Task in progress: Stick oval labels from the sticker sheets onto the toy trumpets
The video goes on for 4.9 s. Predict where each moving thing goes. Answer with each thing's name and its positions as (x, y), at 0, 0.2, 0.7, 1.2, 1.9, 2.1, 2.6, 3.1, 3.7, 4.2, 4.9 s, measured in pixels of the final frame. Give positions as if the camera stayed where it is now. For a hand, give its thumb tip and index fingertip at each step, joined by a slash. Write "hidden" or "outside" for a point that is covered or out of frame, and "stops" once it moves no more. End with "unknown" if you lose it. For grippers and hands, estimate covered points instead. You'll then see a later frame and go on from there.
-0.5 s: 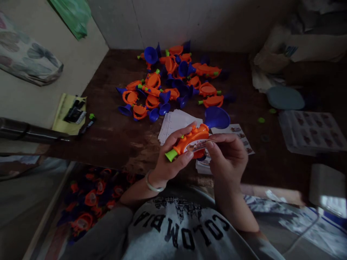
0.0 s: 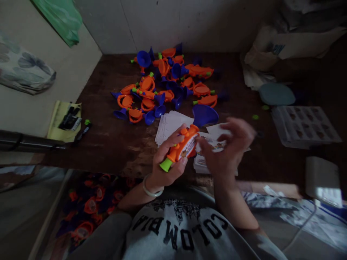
orange and blue toy trumpet: (185, 143) (148, 140) (123, 143) (126, 148) stops
orange and blue toy trumpet: (135, 115) (135, 115) (135, 115) (135, 115) (135, 115) (135, 115) (135, 115) (135, 115) (134, 114) (150, 138) (132, 125)
white sticker sheet: (220, 137) (220, 137) (225, 137) (230, 136) (177, 135) (183, 130) (177, 135) (208, 144) (198, 148) stops
oval printed label: (188, 147) (151, 142) (136, 146) (125, 148) stops
oval printed label: hidden hidden hidden hidden hidden hidden (209, 137) (179, 194) (203, 134) (190, 150) (217, 151)
oval printed label: hidden hidden hidden hidden hidden hidden (209, 125) (182, 178) (232, 124) (234, 103) (254, 116)
left hand: (186, 162)/(183, 140) (148, 149)/(139, 136) (140, 149)/(136, 141) (208, 163)/(216, 157) (187, 147)/(185, 136) (179, 141)/(180, 133) (177, 139)/(175, 127) (207, 140)/(205, 136) (142, 121)/(144, 115) (152, 138)/(151, 125) (131, 118)/(133, 119)
right hand: (202, 134)/(223, 119) (231, 127)/(244, 116) (227, 138)/(236, 126) (250, 144)/(241, 129) (197, 146)/(195, 142) (197, 153)/(193, 155) (197, 149)/(217, 135) (191, 195)/(188, 203) (202, 153)/(233, 140) (197, 146)/(241, 121) (219, 148)/(258, 130)

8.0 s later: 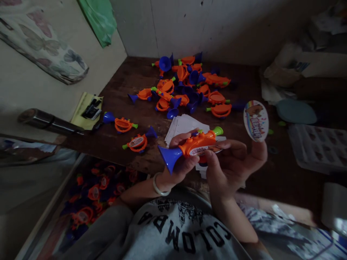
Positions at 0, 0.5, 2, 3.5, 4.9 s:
orange and blue toy trumpet: (197, 144) (198, 145) (200, 140) (203, 142) (152, 146)
white sticker sheet: (210, 152) (210, 152) (210, 152) (210, 152) (205, 165)
oval printed label: (256, 121) (269, 123) (192, 142) (197, 149) (151, 147)
left hand: (197, 159)/(190, 138) (197, 158)/(190, 140) (196, 155)/(188, 128) (196, 160)/(195, 138) (213, 144)/(218, 135)
right hand: (206, 150)/(256, 137) (211, 149)/(264, 142) (203, 167)/(212, 155) (209, 145)/(214, 143) (216, 151)/(213, 146)

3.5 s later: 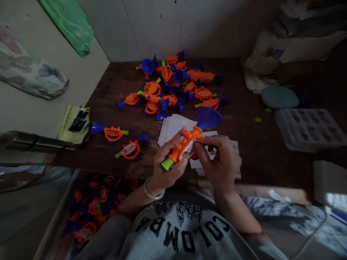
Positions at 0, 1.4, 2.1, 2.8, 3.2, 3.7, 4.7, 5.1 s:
orange and blue toy trumpet: (185, 143) (142, 153) stops
orange and blue toy trumpet: (151, 98) (151, 98) (151, 98) (151, 98) (151, 98) (152, 97) (196, 152) (197, 151)
white sticker sheet: (205, 148) (195, 165) (187, 163) (194, 153) (180, 137) (179, 132) stops
oval printed label: (188, 149) (142, 153) stops
oval printed label: hidden hidden hidden (196, 149) (186, 169) (191, 163) (200, 157) (199, 157)
oval printed label: hidden hidden (213, 156) (207, 146) (191, 163) (201, 153) (234, 119) (227, 119)
left hand: (186, 160)/(181, 139) (201, 142)/(205, 132) (189, 134)/(191, 122) (195, 142)/(201, 129) (189, 118)/(196, 113) (159, 103)/(161, 98) (198, 164)/(190, 133) (205, 169)/(194, 137)
right hand: (197, 144)/(201, 141) (205, 148)/(203, 143) (201, 168)/(200, 175) (203, 157)/(200, 151) (198, 169)/(204, 168) (203, 163)/(218, 158) (210, 151)/(247, 129) (207, 151)/(240, 129)

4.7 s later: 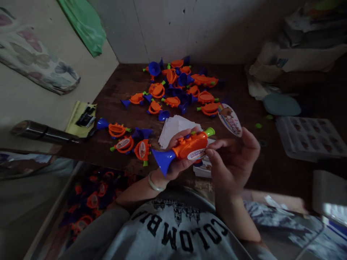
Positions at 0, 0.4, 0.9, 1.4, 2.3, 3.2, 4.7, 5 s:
orange and blue toy trumpet: (191, 146) (192, 145) (192, 145) (191, 145) (198, 140) (182, 140) (146, 136) (130, 142)
oval printed label: (196, 155) (195, 154) (195, 153) (194, 152) (198, 147) hidden hidden hidden
oval printed label: (230, 120) (224, 121) (223, 122) (224, 122) (235, 110) (194, 150) hidden hidden
left hand: (194, 161)/(189, 132) (200, 166)/(193, 136) (201, 166)/(195, 136) (196, 160)/(192, 137) (193, 160)/(191, 134) (185, 158)/(182, 130) (151, 147)/(152, 137) (146, 153)/(145, 138)
right hand: (206, 150)/(241, 129) (203, 150)/(234, 129) (202, 149)/(233, 130) (200, 149)/(232, 131) (202, 138)/(232, 116) (199, 143)/(204, 142) (210, 138)/(216, 128) (193, 147)/(197, 134)

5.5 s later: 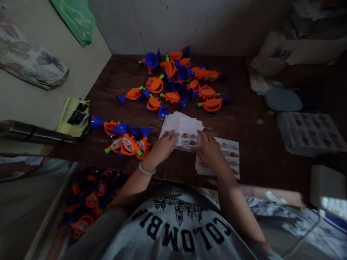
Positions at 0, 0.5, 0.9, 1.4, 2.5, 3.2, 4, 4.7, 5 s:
white sticker sheet: (183, 133) (182, 130) (173, 146) hidden hidden hidden hidden hidden hidden
left hand: (174, 146)/(179, 135) (174, 144)/(178, 136) (180, 129)/(175, 114) (185, 133)/(187, 125) (205, 129)/(207, 120) (197, 125)/(198, 118) (192, 130)/(194, 123) (186, 124)/(187, 118) (187, 123)/(188, 118)
right hand: (192, 146)/(196, 131) (191, 136)/(195, 127) (190, 145)/(186, 136) (193, 156)/(194, 143) (205, 161)/(206, 153) (209, 153)/(204, 158) (200, 156)/(193, 153) (202, 154)/(193, 157) (196, 153)/(196, 144)

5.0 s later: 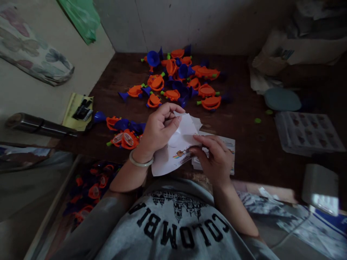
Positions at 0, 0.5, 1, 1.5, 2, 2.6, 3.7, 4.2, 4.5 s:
white sticker sheet: (175, 147) (176, 139) (173, 142) (175, 140) (177, 143) (180, 140) (184, 126) (181, 128) (181, 128)
oval printed label: hidden (199, 147) (205, 147) (225, 112) (219, 122) (209, 122) (228, 127) (239, 121) (234, 121)
oval printed label: hidden (183, 153) (186, 153) (188, 151) (187, 154) (188, 151) (211, 146) (212, 144) (206, 142)
left hand: (183, 118)/(183, 113) (172, 110)/(172, 106) (174, 112)/(177, 108) (175, 111)/(178, 106) (180, 115)/(183, 110) (186, 116)/(186, 109) (193, 112)/(196, 111) (184, 125)/(190, 115) (159, 107)/(164, 102)
right hand: (190, 146)/(190, 138) (201, 155)/(197, 164) (213, 146)/(221, 144) (198, 152)/(239, 129) (202, 151)/(238, 141) (199, 152)/(228, 145) (212, 149)/(254, 139) (219, 143)/(266, 132) (214, 143)/(262, 130)

